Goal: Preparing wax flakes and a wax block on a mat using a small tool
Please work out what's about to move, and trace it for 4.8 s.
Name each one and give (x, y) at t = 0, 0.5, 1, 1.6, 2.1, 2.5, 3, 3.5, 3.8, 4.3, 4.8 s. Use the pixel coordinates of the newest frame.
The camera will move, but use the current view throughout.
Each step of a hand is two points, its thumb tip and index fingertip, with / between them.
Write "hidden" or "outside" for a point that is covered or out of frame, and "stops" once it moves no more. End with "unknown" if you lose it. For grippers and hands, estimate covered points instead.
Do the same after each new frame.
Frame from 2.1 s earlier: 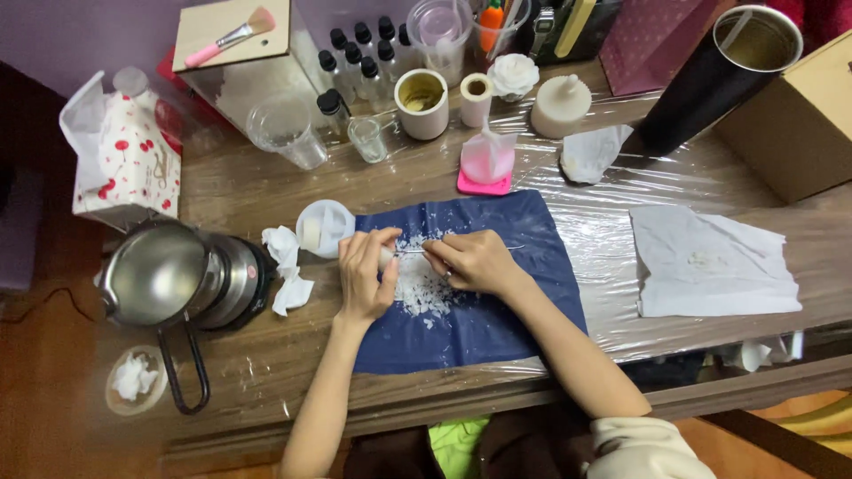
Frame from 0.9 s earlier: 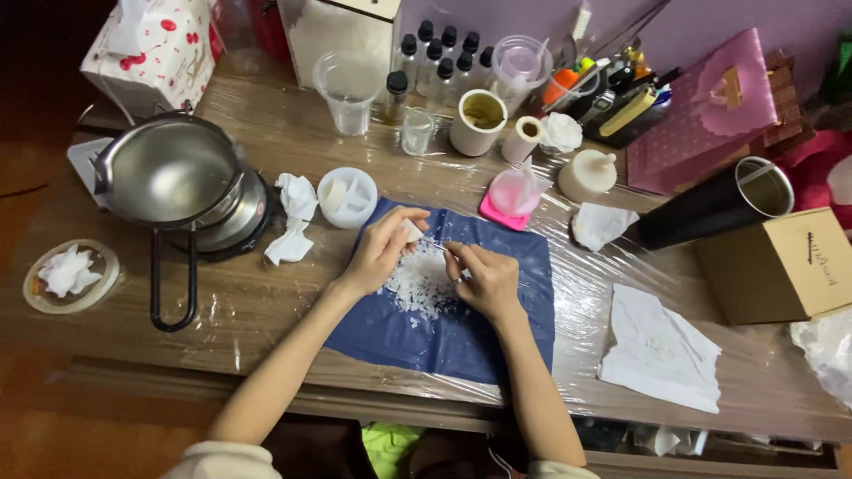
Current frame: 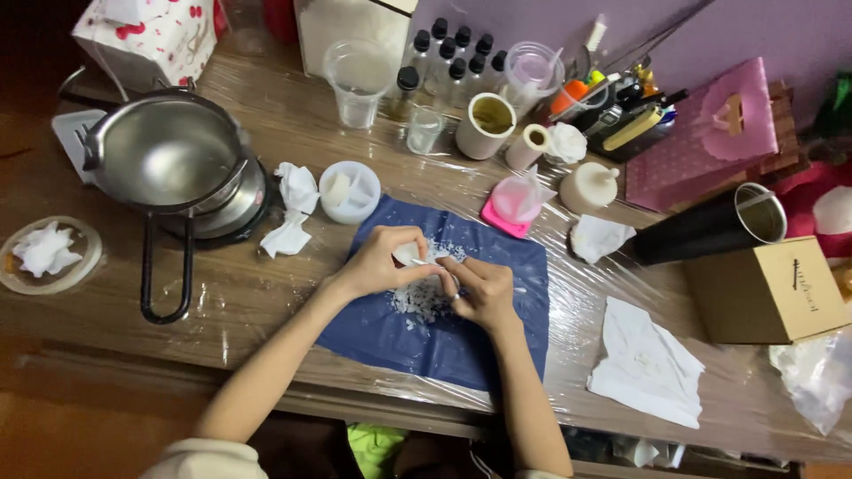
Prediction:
small white wax block: (406, 253) (406, 250) (403, 247) (405, 246) (419, 240) (415, 238) (414, 241) (408, 248) (409, 237) (415, 243) (412, 246)
left hand: (438, 269)/(421, 258) (436, 266)/(427, 253) (434, 268)/(421, 252) (429, 269)/(413, 231) (441, 275)/(432, 231) (441, 266)/(426, 233) (438, 257)/(424, 236) (443, 257)/(419, 244) (443, 273)/(416, 236) (443, 261)/(425, 238) (443, 258)/(421, 242)

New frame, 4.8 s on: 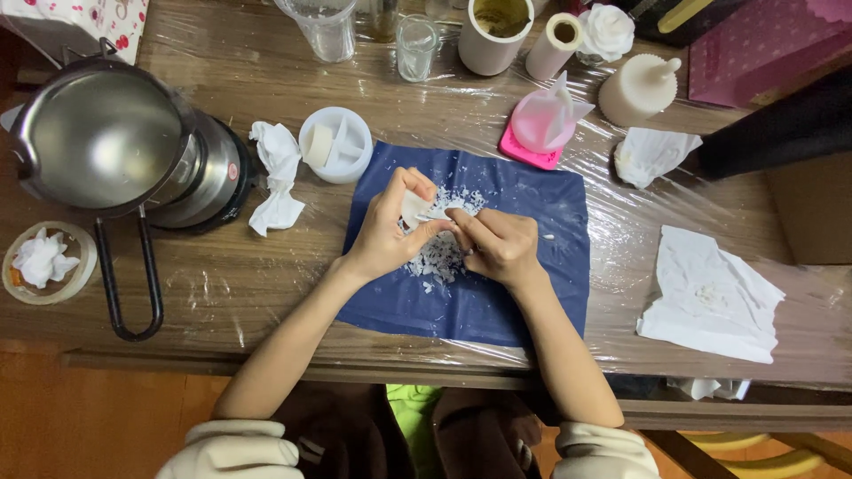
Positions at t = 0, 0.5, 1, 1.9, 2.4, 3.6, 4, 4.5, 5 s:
small white wax block: (414, 208) (412, 200) (415, 204) (411, 216) (398, 208) (402, 203) (416, 184) (403, 168) (413, 184)
thin metal spatula tool: (453, 221) (452, 223) (445, 226) (455, 215) (467, 212) (467, 205) (468, 198) (465, 201) (459, 209)
left hand: (453, 217)/(424, 201) (453, 221)/(417, 191) (451, 224)/(424, 196) (454, 212)/(419, 206) (438, 202)/(401, 180) (411, 190)/(408, 161) (412, 173)/(426, 164) (400, 161)/(412, 150) (437, 208)/(425, 165)
right hand: (460, 224)/(454, 221) (462, 225)/(456, 220) (459, 226)/(450, 225) (464, 218)/(456, 211) (470, 209)/(466, 201) (477, 210)/(465, 196) (474, 200)/(469, 199) (469, 203)/(466, 202) (463, 210)/(456, 206)

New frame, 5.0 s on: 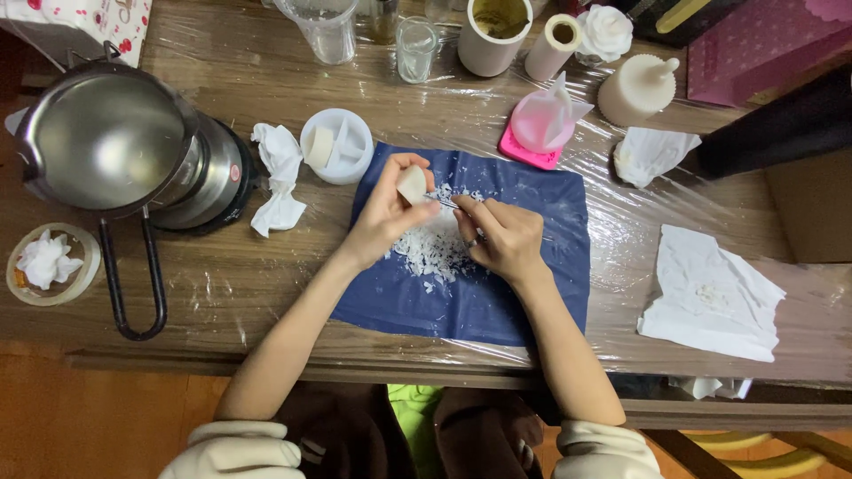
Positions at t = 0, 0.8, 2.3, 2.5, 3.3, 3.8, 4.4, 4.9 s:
thin metal spatula tool: (458, 208) (451, 217) (455, 208) (463, 194) (525, 215) (519, 139) (630, 97) (528, 159)
left hand: (436, 207)/(425, 165) (447, 213)/(440, 182) (444, 204)/(430, 191) (418, 180)/(418, 179) (419, 184)/(419, 171) (424, 185)/(420, 159) (429, 186)/(424, 168) (427, 192)/(421, 166)
right hand: (462, 209)/(455, 205) (457, 218)/(447, 211) (459, 210)/(453, 204) (466, 199)/(464, 194) (557, 159)/(534, 183) (566, 162)/(552, 163) (601, 173)/(634, 151) (531, 173)/(520, 157)

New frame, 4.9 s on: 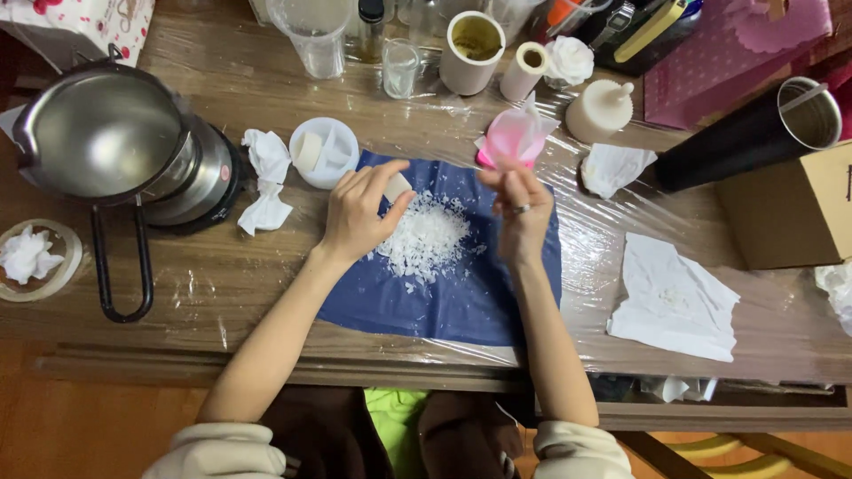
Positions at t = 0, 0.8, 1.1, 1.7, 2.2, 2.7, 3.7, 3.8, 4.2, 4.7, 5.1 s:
small white wax block: (397, 188) (389, 189) (388, 189) (392, 189) (394, 193) (395, 192) (399, 178) (398, 174) (395, 170) (393, 174) (401, 174)
thin metal spatula tool: (507, 162) (527, 114) (532, 109) (535, 114) (503, 238) (473, 171) (501, 231) (520, 236) (523, 233) (466, 189) (542, 198)
left hand: (414, 189)/(409, 164) (404, 186)/(393, 161) (404, 186)/(395, 162) (407, 188)/(397, 161) (410, 191)/(402, 166) (410, 192)/(401, 165) (413, 184)/(402, 168) (410, 182)/(402, 164) (396, 172)/(399, 153) (406, 180)/(395, 149) (407, 176)/(396, 157)
right hand: (510, 174)/(500, 161) (545, 168)/(544, 147) (551, 169)/(537, 147) (506, 172)/(496, 171) (519, 184)/(508, 188) (496, 195)/(496, 206) (485, 197)/(470, 198) (492, 191)/(480, 186) (496, 201)/(485, 217) (477, 206)/(473, 218) (498, 210)/(477, 223)

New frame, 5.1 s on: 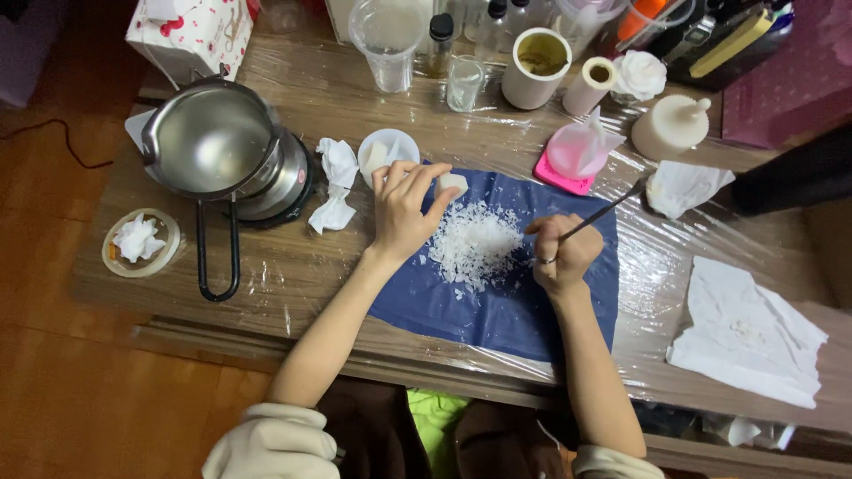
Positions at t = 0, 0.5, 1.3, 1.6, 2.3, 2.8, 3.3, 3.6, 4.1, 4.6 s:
thin metal spatula tool: (595, 216) (529, 241) (523, 234) (544, 244) (538, 249) (573, 271) (572, 275) (569, 277) (570, 280) (571, 285)
right hand: (547, 226)/(525, 237) (519, 238)/(520, 248) (516, 238)/(513, 241) (525, 248)/(509, 240) (529, 242)/(510, 234) (542, 251)/(518, 233) (538, 253)/(515, 236) stops

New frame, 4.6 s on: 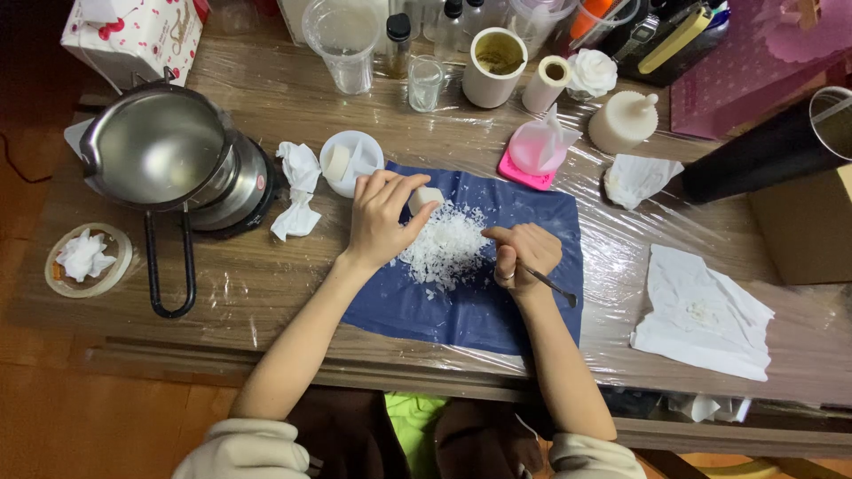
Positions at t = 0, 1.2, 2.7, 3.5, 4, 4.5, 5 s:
small white wax block: (426, 200) (427, 185) (426, 191) (440, 205) (441, 207) (407, 214) (458, 260)
thin metal spatula tool: (541, 277) (529, 227) (474, 268) (454, 232) (448, 234) (476, 225) (486, 238)
left hand: (433, 199)/(428, 182) (435, 190)/(438, 170) (433, 206)/(437, 166) (462, 239)/(450, 186) (459, 225)/(455, 181) (437, 204)/(434, 203) (489, 258)/(487, 259)
right hand: (506, 251)/(484, 236) (501, 226)/(477, 222) (469, 230)/(452, 217) (449, 237)/(454, 239) (457, 234)/(453, 230) (467, 218)/(467, 218) (472, 216)/(473, 212)

